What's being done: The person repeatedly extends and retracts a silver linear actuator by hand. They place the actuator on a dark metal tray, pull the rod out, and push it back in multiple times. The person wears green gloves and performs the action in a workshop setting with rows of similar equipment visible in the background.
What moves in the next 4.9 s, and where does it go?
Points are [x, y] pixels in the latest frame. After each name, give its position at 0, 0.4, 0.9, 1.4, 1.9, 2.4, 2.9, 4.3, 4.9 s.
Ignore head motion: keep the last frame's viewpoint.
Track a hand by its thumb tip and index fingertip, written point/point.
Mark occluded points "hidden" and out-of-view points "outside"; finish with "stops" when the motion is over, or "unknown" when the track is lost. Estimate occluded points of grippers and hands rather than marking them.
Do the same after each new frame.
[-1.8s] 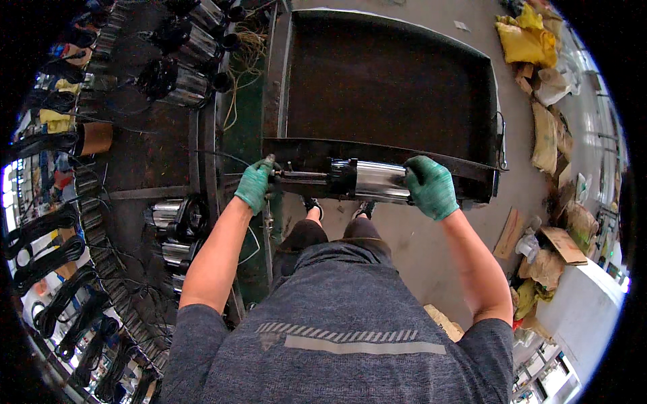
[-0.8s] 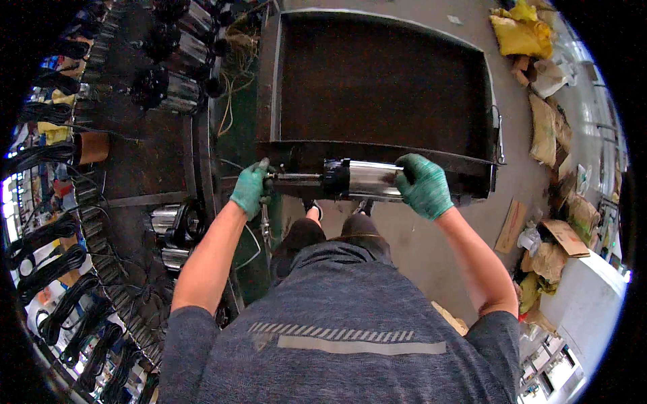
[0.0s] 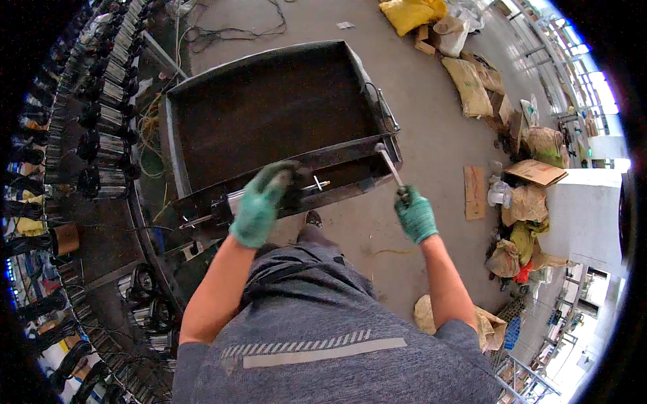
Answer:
silver and black pump with cable: [246, 202] [254, 203] [265, 202] [293, 154] [284, 128] [267, 131] [262, 138] stops
metal air nozzle with hose: [391, 168] [398, 161] [373, 166] stops
metal T-handle plug: [196, 222] [196, 222] [196, 222] [204, 170] hidden hidden hidden [217, 151] [217, 151]
left hand: [286, 172]/[294, 164] [164, 242]/[163, 236] [175, 237]/[172, 221] [158, 241]/[155, 229] [201, 175]/[198, 172] [198, 175]/[195, 178] [197, 175]/[193, 179] stops
right hand: [397, 200]/[401, 193] [398, 177]/[404, 174] [289, 199]/[286, 181] [316, 137]/[322, 130] [300, 113]/[302, 103] [287, 119]/[287, 107] [344, 115]/[343, 109] [355, 121]/[362, 127] [354, 121]/[363, 128]

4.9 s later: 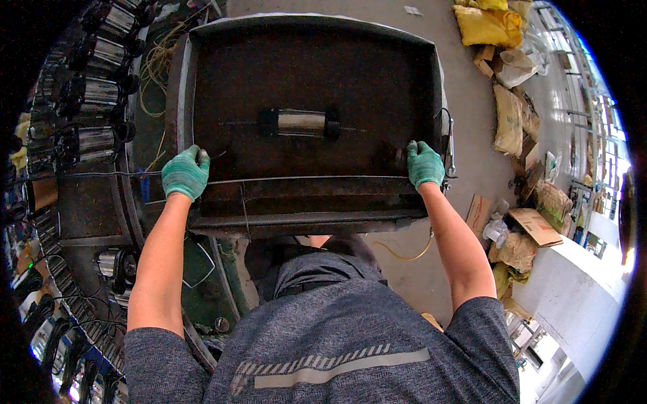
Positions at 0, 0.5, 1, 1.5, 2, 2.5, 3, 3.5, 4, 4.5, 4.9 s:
silver and black pump with cable: [299, 122] [299, 122] [299, 122] [299, 122] [299, 122] [299, 122] [299, 122] [315, 129] [313, 132] [301, 134] [295, 136]
metal T-handle plug: [239, 123] [239, 123] [239, 123] [239, 123] hidden hidden hidden hidden hidden [288, 125] [285, 127]
metal T-handle plug: [352, 128] [352, 128] [352, 128] [352, 128] [352, 128] [352, 128] [352, 128] [345, 136] [338, 144] [323, 148] [318, 151]
left hand: [203, 150]/[197, 155] [202, 150]/[196, 153] [202, 150]/[196, 153] [201, 150]/[195, 152] [201, 151]/[193, 150] [196, 152]/[191, 149] [208, 146]/[207, 135] [324, 121]/[320, 118] [310, 128]/[298, 120] [285, 136]/[276, 131] [279, 141]/[271, 135]

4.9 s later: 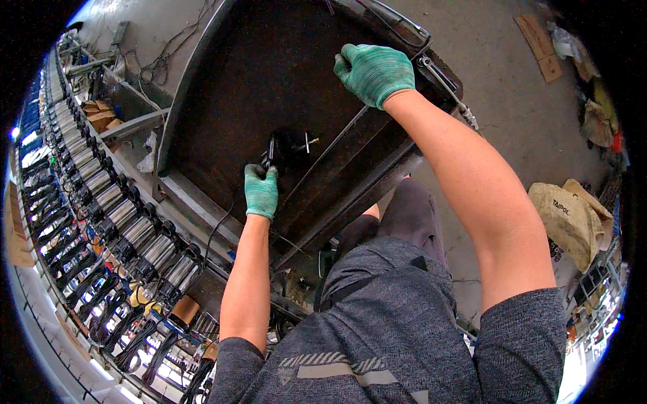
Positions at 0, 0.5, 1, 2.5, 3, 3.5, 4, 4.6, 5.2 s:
silver and black pump with cable: [284, 147] [287, 150] [280, 157] [298, 236] [307, 221] [308, 220] [308, 213] stops
metal T-handle plug: [271, 150] [273, 151] [265, 155] [264, 282] [272, 262] [276, 251] [281, 236] [279, 238] [276, 243]
metal T-handle plug: [307, 142] [309, 145] [300, 155] [342, 238] [332, 263] stops
left hand: [273, 168]/[263, 170] [275, 169]/[265, 172] [261, 176]/[251, 180] [333, 214]/[317, 224] [268, 273]/[261, 270] [256, 261]/[257, 257] [267, 242]/[275, 242] [261, 244]/[269, 239] [272, 254]/[268, 246]
right hand: [340, 58]/[353, 62] [340, 59]/[350, 61] [340, 57]/[352, 59] [340, 53]/[352, 47] [296, 142]/[298, 130] [295, 212]/[302, 202] [297, 204]/[305, 192] stops

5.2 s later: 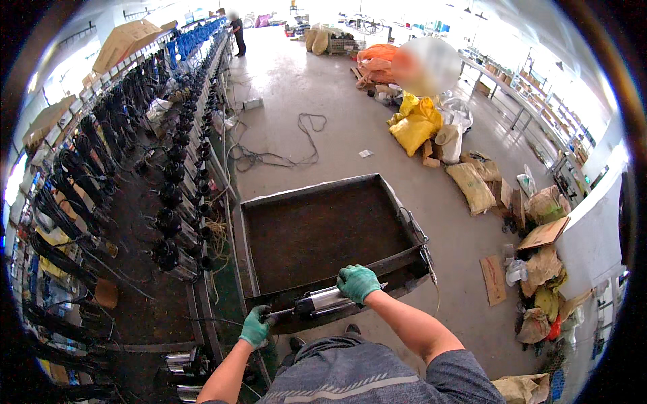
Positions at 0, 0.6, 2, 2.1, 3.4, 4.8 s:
left hand: [274, 315]/[270, 310] [270, 312]/[272, 307] [271, 321]/[261, 306] [287, 321]/[275, 301] [316, 317]/[298, 291] [316, 317]/[298, 292]
right hand: [339, 279]/[344, 278] [339, 279]/[344, 278] [337, 278]/[343, 276] [339, 273]/[343, 273] [375, 292]/[378, 291] [377, 296]/[378, 296]

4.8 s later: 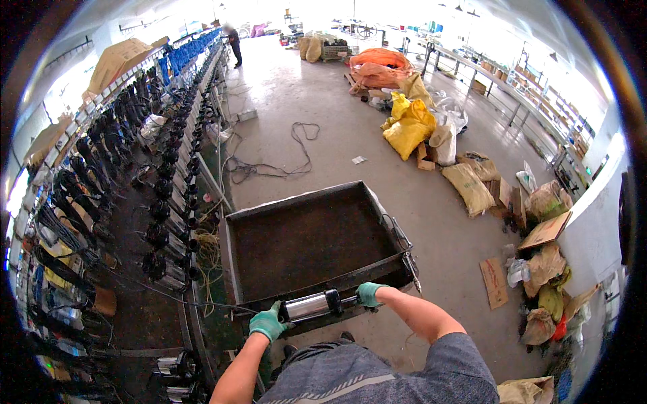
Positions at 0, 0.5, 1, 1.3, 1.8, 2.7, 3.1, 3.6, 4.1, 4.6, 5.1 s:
silver and black pump with cable: [306, 307] [306, 307] [306, 306] [306, 308] [308, 307] [350, 283] [347, 284] [316, 308] [313, 299] [323, 297] [223, 322]
metal T-handle plug: [351, 300] [351, 299] [349, 299] [350, 299] [384, 278] hidden hidden [340, 283] [342, 284] hidden hidden
left hand: [294, 326]/[278, 301] [292, 326]/[276, 301] [293, 326]/[277, 301] [269, 326]/[258, 324] [241, 319]/[247, 329] [299, 307]/[297, 312] [303, 311]/[303, 313] [229, 318]/[234, 320] [244, 322]/[246, 319] [258, 306]/[257, 308] [142, 326]/[151, 331]
right hand: [360, 305]/[362, 304] [353, 289]/[353, 301] [357, 306]/[350, 305] [354, 293]/[349, 288] [392, 284]/[392, 279] [386, 281]/[386, 277] [372, 283]/[375, 279] [352, 288]/[360, 279] [363, 287]/[366, 279] [379, 290]/[372, 279] [252, 310]/[250, 306]

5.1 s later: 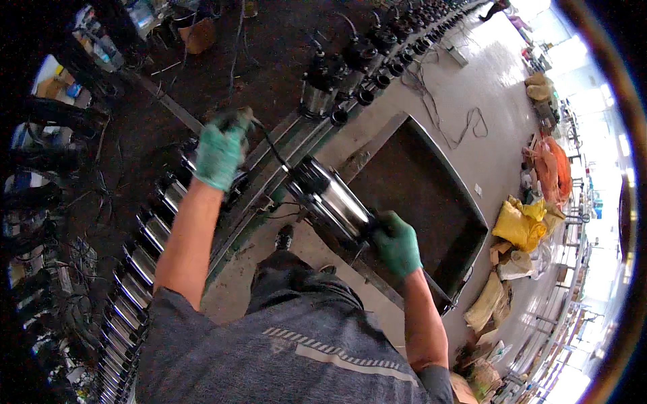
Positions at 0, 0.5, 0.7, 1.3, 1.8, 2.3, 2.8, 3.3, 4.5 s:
silver and black pump with cable: [335, 204] [240, 131] [247, 129] hidden hidden hidden hidden hidden hidden
silver and black pump with cable: [321, 88] [321, 88] [321, 88] [326, 83] [368, 186] [378, 269] [377, 258] [374, 251] [370, 249]
left hand: [250, 111]/[250, 124] [198, 88]/[195, 89] [214, 96]/[208, 86] [318, 40]/[328, 51] [357, 106]/[343, 151] [350, 223]/[342, 234] [335, 224]/[324, 225] [356, 253]/[348, 225] [353, 251]/[346, 224]
right hand: [374, 231]/[374, 223] [265, 135]/[269, 136] [273, 143]/[273, 139] [380, 285]/[376, 282] [372, 248]/[375, 236] [408, 292]/[412, 281] [407, 276]/[418, 268] [424, 320]/[428, 324] [408, 284]/[404, 282]

